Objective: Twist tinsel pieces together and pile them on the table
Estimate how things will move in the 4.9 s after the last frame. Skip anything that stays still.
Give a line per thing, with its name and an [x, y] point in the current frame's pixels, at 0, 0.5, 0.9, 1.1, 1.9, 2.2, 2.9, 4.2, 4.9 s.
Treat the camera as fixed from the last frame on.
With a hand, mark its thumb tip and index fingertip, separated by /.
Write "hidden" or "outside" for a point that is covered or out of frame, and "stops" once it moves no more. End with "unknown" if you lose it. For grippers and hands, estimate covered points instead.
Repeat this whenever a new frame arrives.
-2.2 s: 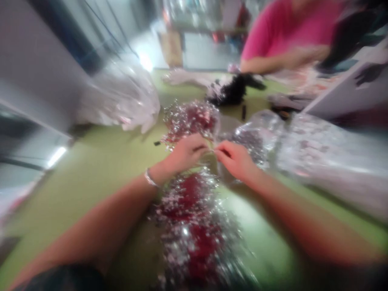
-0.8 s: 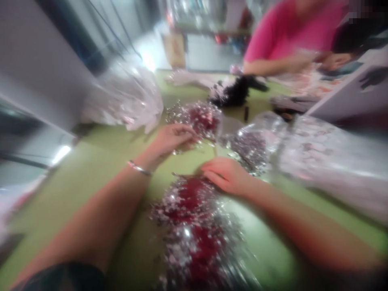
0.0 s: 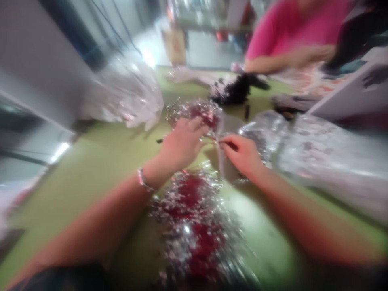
red strand with silver tinsel ends: hidden [180, 120] [198, 135] [206, 143] [213, 156] hidden hidden hidden hidden
left hand: [205, 141]/[209, 130] [182, 114]/[187, 122] [201, 137]/[201, 145] [207, 143]/[209, 150] [208, 150]/[204, 156] [192, 144]/[188, 146] unknown
right hand: [221, 146]/[218, 145] [233, 152]/[234, 153] [227, 151]/[228, 153] [227, 148]/[224, 149] [217, 159]/[216, 165] [228, 145]/[231, 156] [230, 147]/[228, 149] [220, 156]/[223, 165] [231, 158]/[236, 160]

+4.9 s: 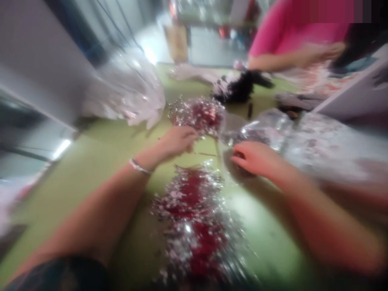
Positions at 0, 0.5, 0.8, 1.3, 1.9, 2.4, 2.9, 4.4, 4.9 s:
red strand with silver tinsel ends: hidden hidden [216, 145] [214, 138] [218, 147] [220, 160] hidden hidden hidden
right hand: [233, 157]/[238, 160] [234, 153]/[234, 156] [224, 153]/[218, 151] [227, 150]/[224, 150] [224, 150]/[221, 153] [224, 162]/[230, 171] [237, 145]/[239, 149] unknown

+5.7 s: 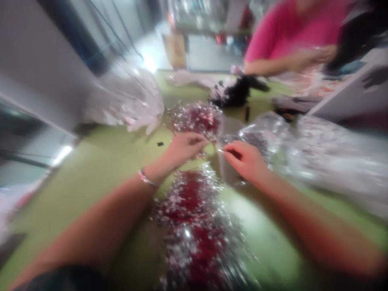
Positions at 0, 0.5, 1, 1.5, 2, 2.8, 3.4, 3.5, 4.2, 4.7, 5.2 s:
red strand with silver tinsel ends: [207, 141] [216, 156] hidden hidden hidden hidden hidden hidden hidden hidden hidden
red strand with silver tinsel ends: hidden hidden hidden hidden [196, 140] [207, 148] [216, 156] [215, 155] [217, 160] hidden hidden
left hand: [208, 143]/[207, 146] [212, 156]/[211, 161] [195, 151]/[199, 152] [186, 151]/[195, 154] [197, 145]/[198, 150] [205, 140]/[203, 131] [208, 152]/[224, 142] [210, 154]/[221, 148] [209, 161]/[209, 167] [195, 140]/[187, 147] [195, 143]/[191, 148]
right hand: [225, 152]/[221, 154] [221, 160]/[220, 164] [221, 162]/[222, 172] [233, 151]/[234, 154] [230, 156]/[231, 160] [219, 156]/[216, 156] [216, 159]/[211, 162] [217, 158]/[212, 162] [221, 162]/[226, 170] [221, 160]/[226, 170] [232, 154]/[234, 155]

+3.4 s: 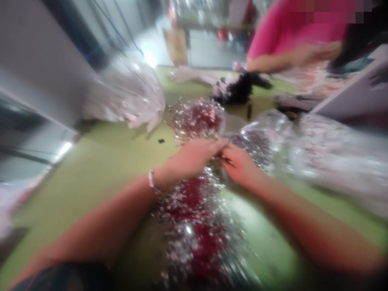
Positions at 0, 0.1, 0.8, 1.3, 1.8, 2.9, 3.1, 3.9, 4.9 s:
red strand with silver tinsel ends: hidden hidden hidden hidden hidden [191, 125] [204, 136] [217, 151] hidden
left hand: [210, 150]/[226, 139] [211, 152]/[222, 146] [211, 159]/[211, 165] [196, 138]/[188, 144] [196, 140]/[193, 146] [194, 130]/[193, 130] [204, 136]/[202, 139] [212, 151]/[212, 156] [192, 151]/[194, 154]
right hand: [218, 157]/[213, 160] [219, 156]/[214, 159] [223, 160]/[228, 168] [223, 158]/[227, 168] [234, 152]/[236, 153] [231, 154]/[231, 157] [230, 153]/[232, 156] [223, 153]/[223, 158] [230, 156]/[232, 157]

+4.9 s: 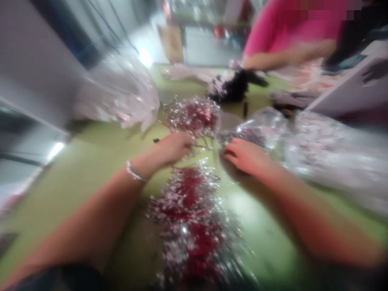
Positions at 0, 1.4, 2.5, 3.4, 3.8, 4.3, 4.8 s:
red strand with silver tinsel ends: hidden [194, 132] [214, 147] [213, 159] [215, 164] hidden hidden
left hand: [188, 150]/[190, 153] [192, 134]/[195, 136] [211, 149]/[208, 158] [202, 160]/[205, 161] [206, 163]/[203, 166] [195, 146]/[201, 147] [189, 131]/[192, 132]
right hand: [226, 155]/[228, 156] [225, 146]/[222, 147] [220, 151]/[218, 156] [219, 161]/[228, 171] [219, 164]/[225, 174] [226, 147]/[225, 155] [228, 152]/[228, 155]

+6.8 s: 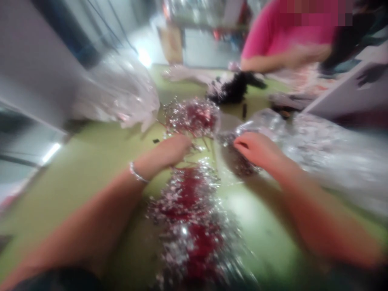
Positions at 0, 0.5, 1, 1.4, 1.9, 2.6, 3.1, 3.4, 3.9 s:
red strand with silver tinsel ends: hidden [196, 134] [214, 148] [214, 159] hidden hidden hidden hidden hidden
left hand: [190, 150]/[187, 153] [197, 132]/[197, 141] [212, 152]/[205, 162] [199, 161]/[200, 164] [196, 161]/[188, 166] [200, 174]/[194, 181] [212, 151]/[217, 149] [203, 141]/[202, 147] [205, 146]/[204, 151]
right hand: [236, 145]/[234, 151] [231, 145]/[232, 149] [220, 150]/[215, 151] [219, 161]/[221, 169] [214, 148]/[214, 150] [214, 149]/[212, 152] [217, 148]/[218, 157] [243, 148]/[244, 150] [233, 148]/[234, 150]

